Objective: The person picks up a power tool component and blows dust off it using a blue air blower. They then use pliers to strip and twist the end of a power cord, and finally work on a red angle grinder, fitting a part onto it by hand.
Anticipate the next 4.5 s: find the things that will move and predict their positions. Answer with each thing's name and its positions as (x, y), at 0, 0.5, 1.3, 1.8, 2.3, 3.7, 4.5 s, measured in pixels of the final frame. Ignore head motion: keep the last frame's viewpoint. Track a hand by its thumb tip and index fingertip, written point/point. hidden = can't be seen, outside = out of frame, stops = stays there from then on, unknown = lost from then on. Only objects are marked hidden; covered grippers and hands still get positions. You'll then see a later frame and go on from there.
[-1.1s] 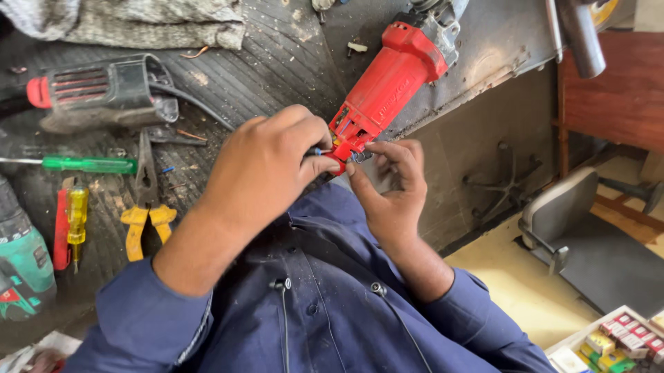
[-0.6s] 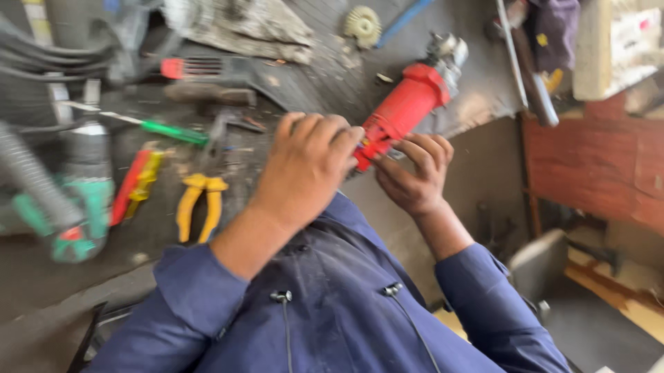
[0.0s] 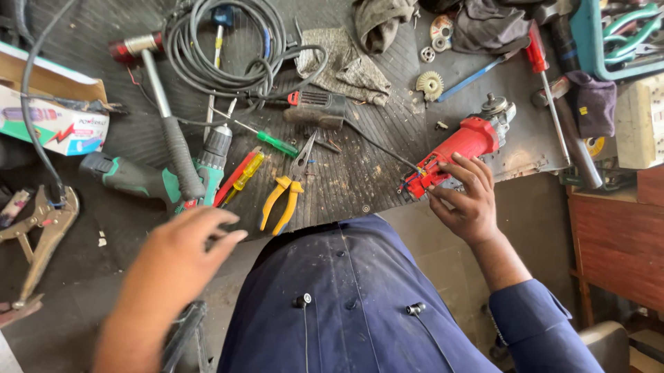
red angle grinder: (463, 146) (464, 146) (487, 147) (498, 149) (501, 148) stops
small yellow screwdriver: (245, 176) (252, 167) (396, 208) (427, 203) (440, 198) hidden (441, 203)
left hand: (238, 238)/(228, 220) (245, 193)/(241, 161) (447, 205)/(453, 188) (484, 205)/(486, 198) (501, 204)/(513, 192) (501, 202)/(517, 193) (495, 205)/(540, 188)
right hand: (432, 194)/(435, 192) (432, 195)/(435, 192) (455, 193)/(458, 189) (466, 196)/(470, 190) (467, 196)/(473, 189) (469, 193)/(475, 186) (471, 193)/(479, 185)

